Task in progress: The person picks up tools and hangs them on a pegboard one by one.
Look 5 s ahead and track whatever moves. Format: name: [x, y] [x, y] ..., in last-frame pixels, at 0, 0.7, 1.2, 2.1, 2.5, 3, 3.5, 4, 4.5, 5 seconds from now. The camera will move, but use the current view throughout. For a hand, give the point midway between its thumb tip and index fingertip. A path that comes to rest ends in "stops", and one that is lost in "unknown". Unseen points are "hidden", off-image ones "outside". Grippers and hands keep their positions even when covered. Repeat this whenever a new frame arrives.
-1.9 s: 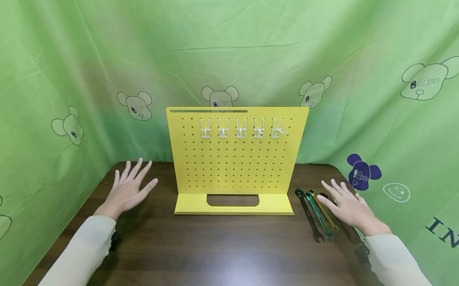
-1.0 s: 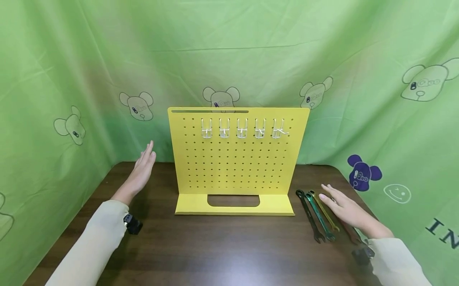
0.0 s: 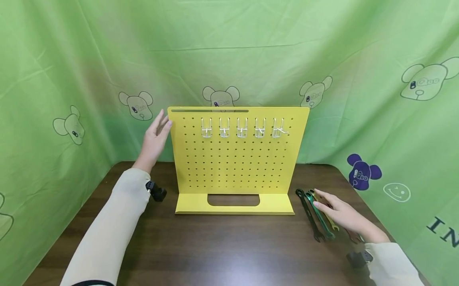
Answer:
black wrench: [310, 215] [310, 215] [310, 215] [310, 215] [310, 213] [313, 212] [313, 209] [312, 205] [301, 198] [280, 189]
left hand: [179, 114] [186, 106] stops
right hand: [326, 197] [324, 206] [322, 211] [323, 214] [324, 214] [323, 213] [322, 209] [322, 206] [310, 198] [290, 189]

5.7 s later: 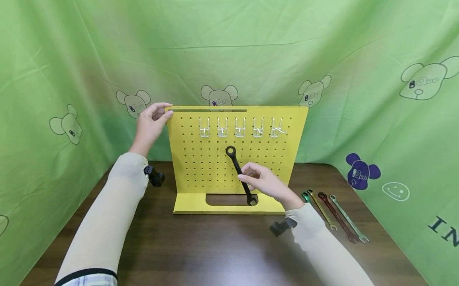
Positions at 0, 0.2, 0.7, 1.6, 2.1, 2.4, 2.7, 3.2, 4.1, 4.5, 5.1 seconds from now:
black wrench: [241, 175] [232, 170] [215, 161] [208, 158] [206, 155] stops
right hand: [251, 176] [242, 172] [225, 163] [218, 159] [217, 157] [221, 159] [226, 164] [246, 177] [307, 191] [323, 200] [330, 211]

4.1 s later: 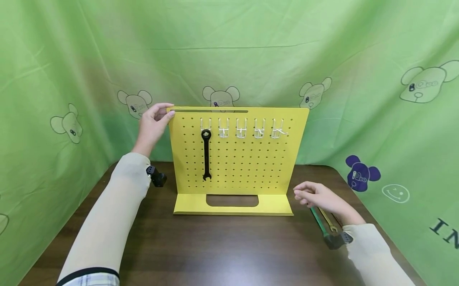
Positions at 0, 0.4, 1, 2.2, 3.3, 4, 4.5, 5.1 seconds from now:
green wrench: [317, 216] [317, 216] [317, 216] [318, 215] [317, 211] [298, 194] [272, 181] [244, 166]
right hand: [307, 191] [322, 200] [329, 211] [327, 214] [322, 208] [305, 190] [281, 177] [253, 163]

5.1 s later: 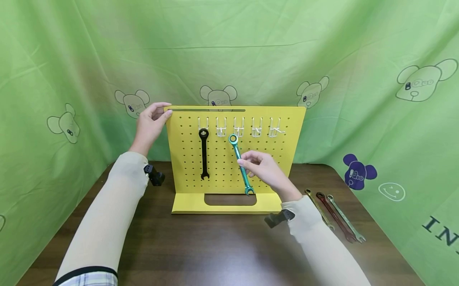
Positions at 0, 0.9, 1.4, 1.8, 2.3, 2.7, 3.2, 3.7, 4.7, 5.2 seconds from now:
green wrench: [242, 164] [229, 158] [224, 156] [223, 154] [221, 150] stops
right hand: [250, 162] [238, 156] [234, 154] [233, 152] [237, 152] [244, 156] [265, 170] [292, 180] [331, 205] [329, 207]

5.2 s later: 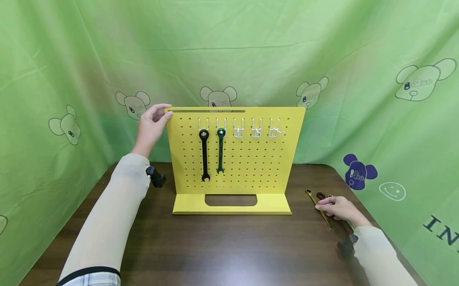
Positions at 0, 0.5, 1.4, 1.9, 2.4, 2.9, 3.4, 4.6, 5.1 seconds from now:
gold wrench: [319, 209] [319, 208] [322, 208] [324, 209] [321, 203] [302, 192] [278, 179] [249, 155] [245, 155]
right hand: [329, 207] [328, 207] [330, 208] [330, 207] [328, 200] [309, 190] [286, 177] [258, 152] [255, 152]

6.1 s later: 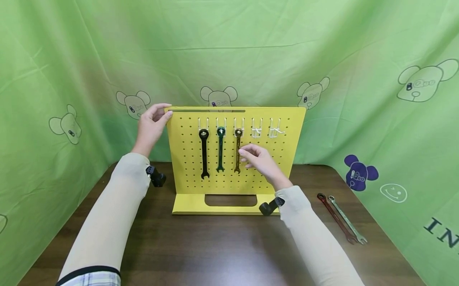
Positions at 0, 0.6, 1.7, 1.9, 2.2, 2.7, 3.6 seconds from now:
right hand: [251, 151] [258, 160] [310, 184] [322, 188] [332, 195] [344, 205] [342, 211]

